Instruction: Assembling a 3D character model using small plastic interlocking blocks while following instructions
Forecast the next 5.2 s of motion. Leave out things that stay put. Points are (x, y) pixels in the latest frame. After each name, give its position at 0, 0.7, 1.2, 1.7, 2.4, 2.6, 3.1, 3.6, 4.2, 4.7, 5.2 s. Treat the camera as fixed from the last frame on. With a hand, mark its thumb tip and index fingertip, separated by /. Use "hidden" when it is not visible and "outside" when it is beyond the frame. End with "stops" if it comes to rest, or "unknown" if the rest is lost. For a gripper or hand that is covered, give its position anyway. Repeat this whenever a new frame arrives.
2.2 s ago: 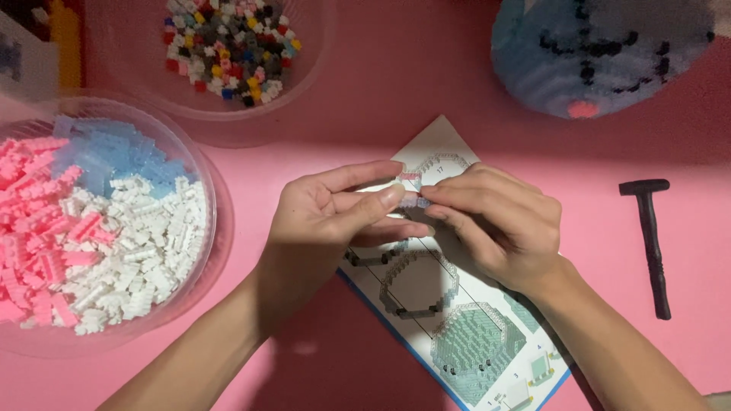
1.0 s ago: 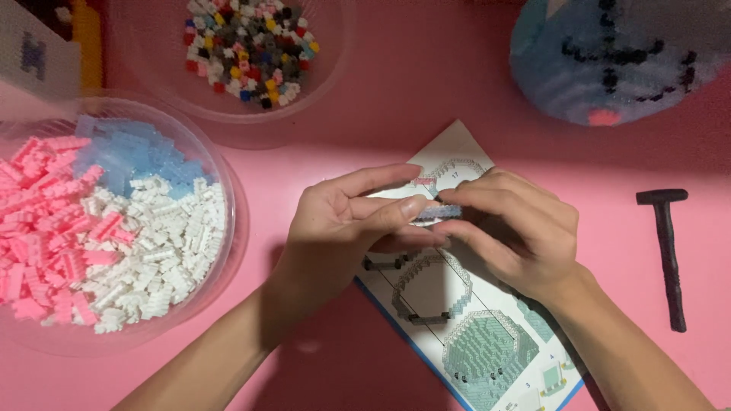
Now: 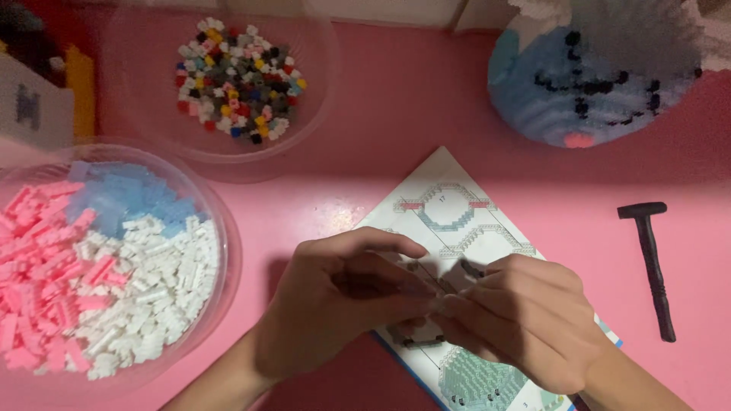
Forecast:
translucent blue block: hidden hidden (417, 278) (416, 259) (399, 227) (405, 234) (404, 240) (409, 246) stops
translucent blue block: hidden hidden (431, 279) (439, 253) (483, 258) (461, 232) (425, 246) (420, 249) stops
left hand: (421, 308)/(420, 258) (417, 296)/(414, 257) (411, 282)/(406, 249) (396, 263)/(415, 237) (382, 227)/(389, 202) (391, 232)/(390, 203) (393, 234)/(393, 211) (398, 243)/(402, 217) (400, 243)/(405, 217) (397, 244)/(398, 212) (401, 244)/(402, 211)
right hand: (435, 314)/(456, 304) (444, 323)/(442, 299) (419, 302)/(443, 256) (439, 260)/(442, 242) (491, 262)/(494, 257) (450, 248)/(442, 229) (425, 267)/(431, 240) (426, 260)/(423, 245) stops

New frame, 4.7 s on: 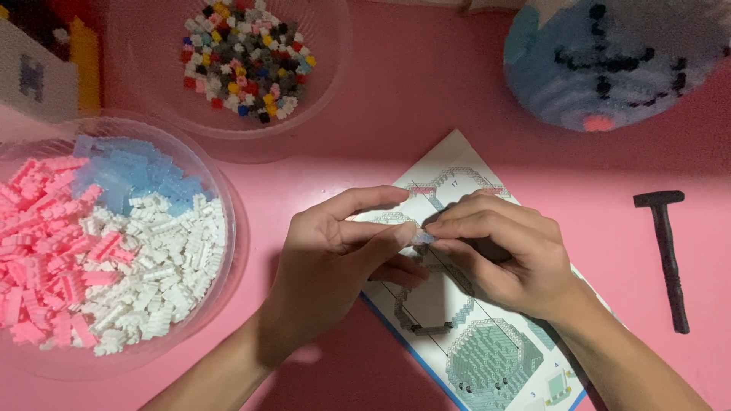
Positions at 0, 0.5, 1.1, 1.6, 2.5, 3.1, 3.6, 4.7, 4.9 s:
translucent blue block: (418, 236) (419, 235) (411, 238) (418, 245) hidden hidden hidden (380, 227) (370, 214)
translucent blue block: (428, 237) (431, 236) (427, 236) (437, 247) hidden hidden hidden (401, 226) (392, 211)
left hand: (408, 229)/(408, 197) (412, 228)/(413, 197) (425, 256)/(418, 198) (423, 250)/(415, 208) (441, 289)/(437, 236) (364, 195)/(418, 214) (384, 255)/(398, 241) (395, 232)/(398, 228) (385, 218)/(389, 213)
right hand: (440, 246)/(433, 233) (440, 242)/(436, 232) (445, 249)/(438, 228) (454, 255)/(456, 243) (453, 295)/(468, 281) (287, 256)/(271, 213) (126, 169)/(119, 163) outside (270, 20)/(276, 16)

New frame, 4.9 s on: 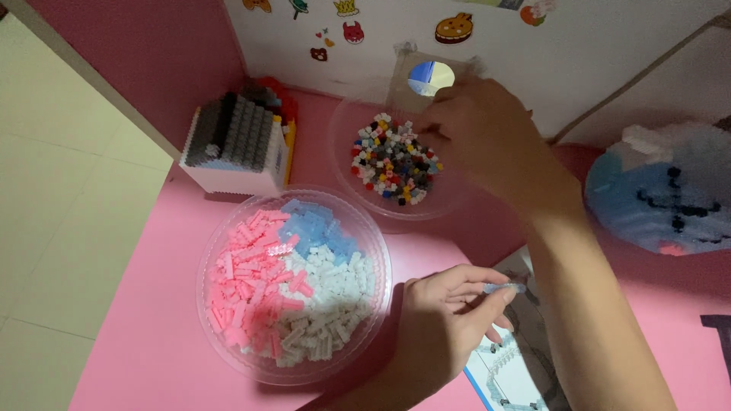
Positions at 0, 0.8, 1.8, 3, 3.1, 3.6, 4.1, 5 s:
translucent blue block: (496, 288) (491, 285) (484, 281) (480, 275) (480, 274) (487, 280) (550, 328) (547, 325)
left hand: (512, 293)/(510, 289) (509, 291)/(506, 284) (501, 288)/(498, 283) (496, 280)/(498, 275) (495, 281)/(497, 274) (505, 289)/(504, 280) (551, 345)/(547, 326) (554, 376)/(545, 318)
right hand: (423, 137)/(426, 134) (433, 176)/(423, 176) (379, 185)/(374, 182) (383, 176)/(386, 187) (382, 175)/(394, 188) (398, 165)/(393, 152) (430, 184)/(430, 172) (596, 340)/(600, 330)

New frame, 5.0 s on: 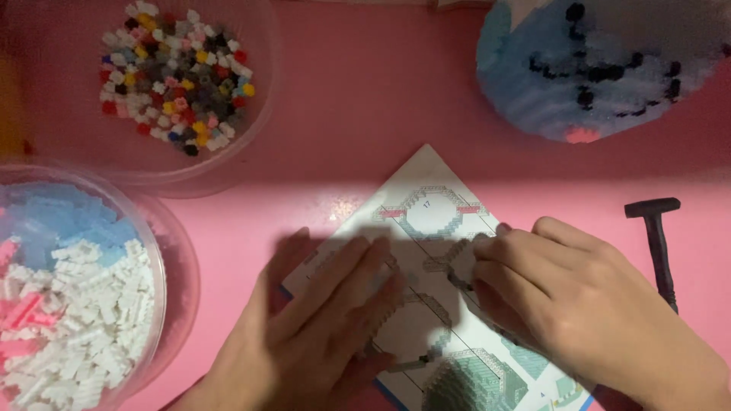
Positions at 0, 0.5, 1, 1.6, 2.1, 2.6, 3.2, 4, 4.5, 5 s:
left hand: (408, 349)/(398, 278) (404, 352)/(394, 269) (363, 308)/(365, 298) (406, 297)/(416, 285) (379, 312)/(402, 291) (378, 290)/(387, 269) (405, 357)/(424, 257) (400, 324)/(400, 249) (393, 311)/(392, 279) (396, 307)/(392, 274)
right hand: (473, 286)/(480, 271) (468, 278)/(475, 288) (467, 305)/(481, 291) (455, 261)/(440, 257) (447, 264)/(463, 264) (438, 268)/(439, 264) (421, 301)/(422, 292) (433, 276)/(431, 257) (430, 286)/(425, 266) (423, 294)/(419, 275)

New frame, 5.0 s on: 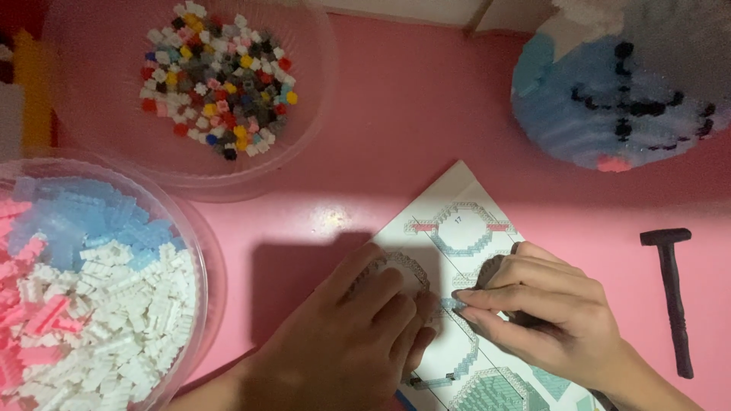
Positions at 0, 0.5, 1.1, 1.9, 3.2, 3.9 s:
translucent blue block: (445, 304) (443, 302) (437, 301) (439, 322) (441, 315) (443, 321)
translucent blue block: (457, 304) (452, 301) (453, 309) (454, 323) (466, 315) (469, 324)
left hand: (437, 327)/(431, 294) (437, 321)/(429, 291) (426, 310)/(413, 294) (417, 309)/(406, 319) (425, 317)/(413, 314) (410, 309)/(402, 323)
right hand: (461, 315)/(458, 295) (458, 310)/(458, 296) (454, 312)/(457, 297) (452, 330)/(455, 308) (463, 321)/(469, 298) (469, 327)/(476, 309)

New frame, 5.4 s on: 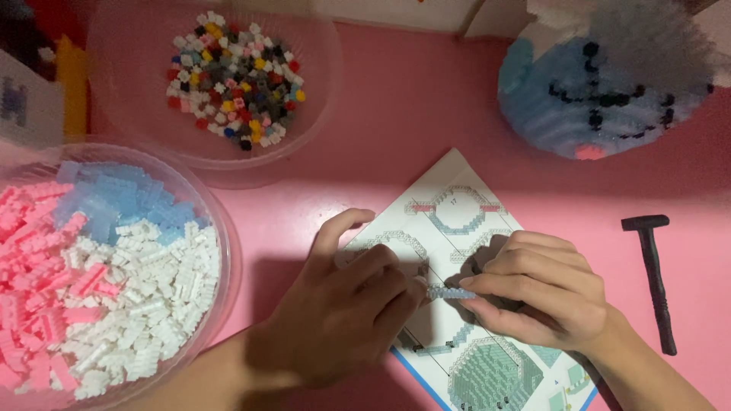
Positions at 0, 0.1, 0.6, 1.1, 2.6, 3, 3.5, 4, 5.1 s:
left hand: (406, 282)/(408, 290) (410, 276)/(407, 292) (410, 286)/(402, 299) (442, 312)/(441, 276) (430, 340)/(430, 334) outside/(431, 321) (428, 404)/(418, 338) (430, 407)/(426, 333) (430, 393)/(424, 307)
right hand: (457, 297)/(465, 280) (455, 302)/(465, 280) (451, 305)/(457, 271) (450, 300)/(456, 283) (456, 303)/(459, 291) (135, 202)/(163, 184) (101, 215)/(100, 200) (41, 176)/(65, 176) (204, 228)/(203, 204)

